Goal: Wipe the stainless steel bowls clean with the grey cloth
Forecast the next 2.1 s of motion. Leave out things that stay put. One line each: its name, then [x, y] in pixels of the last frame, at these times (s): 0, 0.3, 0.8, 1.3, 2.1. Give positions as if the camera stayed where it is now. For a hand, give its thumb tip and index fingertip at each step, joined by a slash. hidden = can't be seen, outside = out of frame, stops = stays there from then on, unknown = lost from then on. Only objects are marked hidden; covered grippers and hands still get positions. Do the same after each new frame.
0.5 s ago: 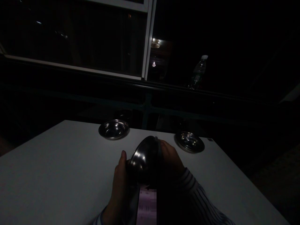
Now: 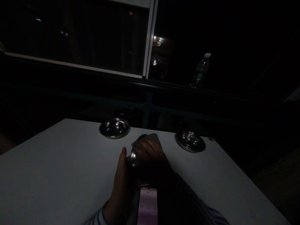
grey cloth: [148, 142] [145, 150] [162, 163] [168, 164] [150, 140]
right hand: [137, 162]/[134, 148] [132, 177]/[126, 165] [148, 174]/[139, 165] [149, 174]/[139, 168] [135, 163]/[132, 149]

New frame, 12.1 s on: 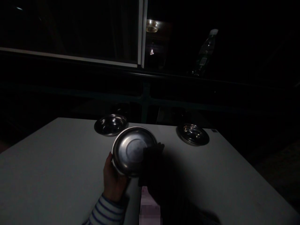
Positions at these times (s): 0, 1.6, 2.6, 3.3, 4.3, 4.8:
stainless steel bowl: [135, 151] [139, 155] hidden [144, 158] hidden hidden
grey cloth: [151, 157] [159, 143] [157, 137] [159, 141] [155, 146] [143, 147]
left hand: [120, 157]/[119, 149] [121, 151]/[126, 147] unknown
right hand: [147, 160]/[146, 145] [155, 160]/[151, 144] [144, 156]/[139, 148] [159, 148]/[151, 140] [153, 154]/[147, 143] [133, 166]/[126, 158]

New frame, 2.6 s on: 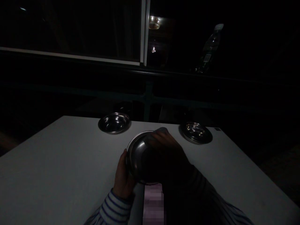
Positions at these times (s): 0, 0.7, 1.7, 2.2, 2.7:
grey cloth: [160, 135] [162, 139] [159, 144] [147, 144] [150, 137]
right hand: [148, 154]/[143, 146] [162, 146]/[155, 138] [156, 152]/[151, 141] [137, 163]/[130, 155] [136, 154]/[132, 143]

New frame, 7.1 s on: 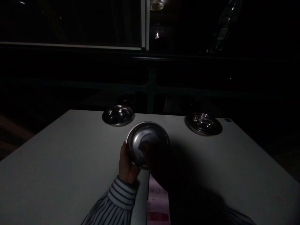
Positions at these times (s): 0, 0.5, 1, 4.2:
grey cloth: [149, 143] [154, 156] [149, 158] [139, 154]
right hand: [148, 161]/[141, 152] [152, 164]/[145, 153] [152, 163]/[147, 153] [136, 161]/[128, 153]

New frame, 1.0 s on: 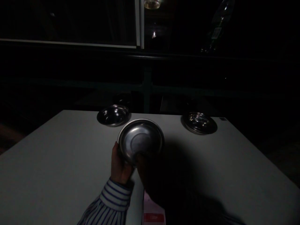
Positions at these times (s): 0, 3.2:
grey cloth: [144, 157] [134, 154]
left hand: [120, 141]/[125, 134] [127, 142]/[132, 139]
right hand: [147, 162]/[143, 152] [131, 160]/[123, 152]

